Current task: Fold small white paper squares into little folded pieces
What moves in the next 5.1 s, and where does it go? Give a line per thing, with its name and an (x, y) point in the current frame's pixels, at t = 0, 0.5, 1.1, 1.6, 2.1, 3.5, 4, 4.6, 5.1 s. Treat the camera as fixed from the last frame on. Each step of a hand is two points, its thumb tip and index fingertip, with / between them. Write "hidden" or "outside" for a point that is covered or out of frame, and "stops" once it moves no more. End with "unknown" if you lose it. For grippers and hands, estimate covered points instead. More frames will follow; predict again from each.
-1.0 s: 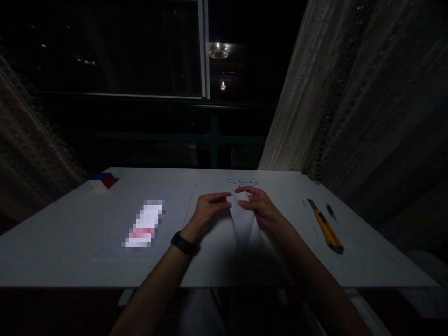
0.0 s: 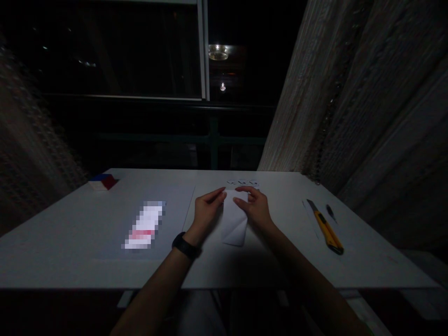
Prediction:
white folded paper: (234, 218) (233, 208) (233, 208) (234, 206) (236, 202) (234, 201) stops
right hand: (234, 200)/(237, 191) (235, 195)/(240, 185) (235, 194)/(240, 187) (236, 194)/(242, 187) (241, 191)/(247, 185) (242, 191)/(249, 185) (232, 202)/(240, 191) (236, 201)/(242, 191) (240, 197)/(245, 190)

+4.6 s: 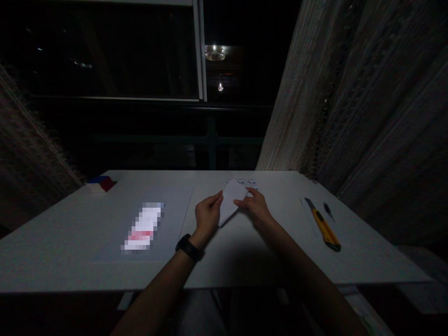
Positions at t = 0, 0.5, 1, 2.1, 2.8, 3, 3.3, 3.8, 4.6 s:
white folded paper: (230, 201) (231, 201) (232, 201) (226, 199) (224, 197) (223, 198) (222, 198) (220, 196) (219, 194)
left hand: (222, 198)/(222, 192) (223, 198)/(222, 192) (223, 199)/(222, 193) (218, 196)/(216, 192) (216, 195)/(214, 190) (216, 195)/(213, 191) (215, 195)/(212, 191) (212, 195)/(210, 190) (210, 193)/(207, 189)
right hand: (235, 201)/(241, 191) (239, 197)/(244, 190) (244, 192)/(249, 187) (229, 200)/(231, 209) (226, 202)/(228, 211) (225, 203)/(227, 212) (225, 204)/(225, 212) (222, 207)/(223, 218) (220, 210)/(223, 223)

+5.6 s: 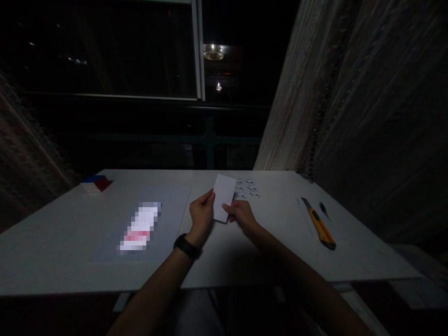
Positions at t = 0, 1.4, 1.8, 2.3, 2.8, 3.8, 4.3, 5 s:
white folded paper: (223, 197) (228, 204) (229, 204) (227, 201) (226, 204) (226, 202) (228, 203) (228, 209)
left hand: (216, 195)/(213, 191) (221, 199)/(220, 194) (221, 199)/(220, 194) (221, 196)/(218, 192) (225, 199)/(222, 202) (221, 196)/(219, 193) (223, 199)/(222, 194) (224, 200)/(223, 196)
right hand: (221, 205)/(229, 212) (239, 190)/(245, 200) (244, 187)/(244, 195) (231, 197)/(239, 205) (230, 200)/(236, 206) (235, 204)/(237, 208) (235, 197)/(239, 203) (231, 197)/(234, 200)

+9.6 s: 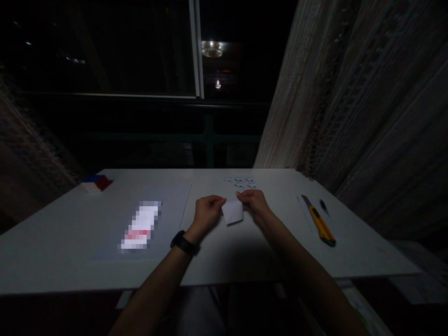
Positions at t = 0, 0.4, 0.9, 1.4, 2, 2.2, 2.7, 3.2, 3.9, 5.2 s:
white folded paper: (233, 211) (232, 209) (232, 206) (231, 209) (228, 208) (230, 211) (227, 216) (222, 220) (226, 217) (218, 209)
left hand: (226, 199)/(226, 203) (225, 199)/(224, 202) (227, 200)/(224, 193) (226, 199)/(225, 197) (223, 197)/(221, 196) (226, 199)/(224, 197) (226, 199)/(226, 203) (224, 199)/(222, 206) (224, 195)/(222, 202) (216, 191)/(215, 197)
right hand: (235, 194)/(239, 199) (234, 195)/(237, 202) (234, 193)/(238, 201) (233, 196)/(237, 203) (231, 196)/(233, 205) (230, 198)/(234, 205) (227, 204)/(231, 211) (223, 210)/(228, 217) (231, 208)/(236, 214) (230, 202)/(227, 199)

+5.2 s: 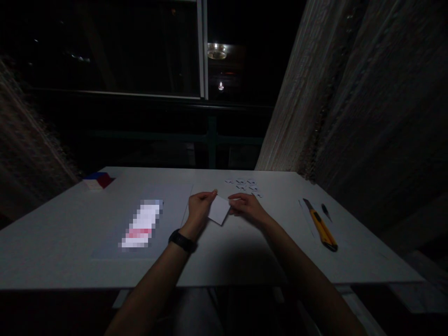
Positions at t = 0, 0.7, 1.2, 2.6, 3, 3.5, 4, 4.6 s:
white folded paper: (219, 210) (231, 216) (238, 212) (226, 220) (225, 218) (219, 207) (219, 205) (225, 197)
left hand: (218, 192)/(216, 198) (230, 204)/(230, 207) (230, 206)/(230, 208) (228, 202)/(227, 205) (224, 200)/(221, 204) (215, 193)/(213, 197) (214, 192)/(212, 196) (216, 199)/(216, 191)
right hand: (231, 203)/(229, 201) (232, 201)/(232, 202) (238, 195)/(239, 199) (227, 206)/(229, 211) (228, 206)/(232, 211) (234, 214)/(229, 191) (227, 220)/(222, 199) (235, 195)/(230, 194)

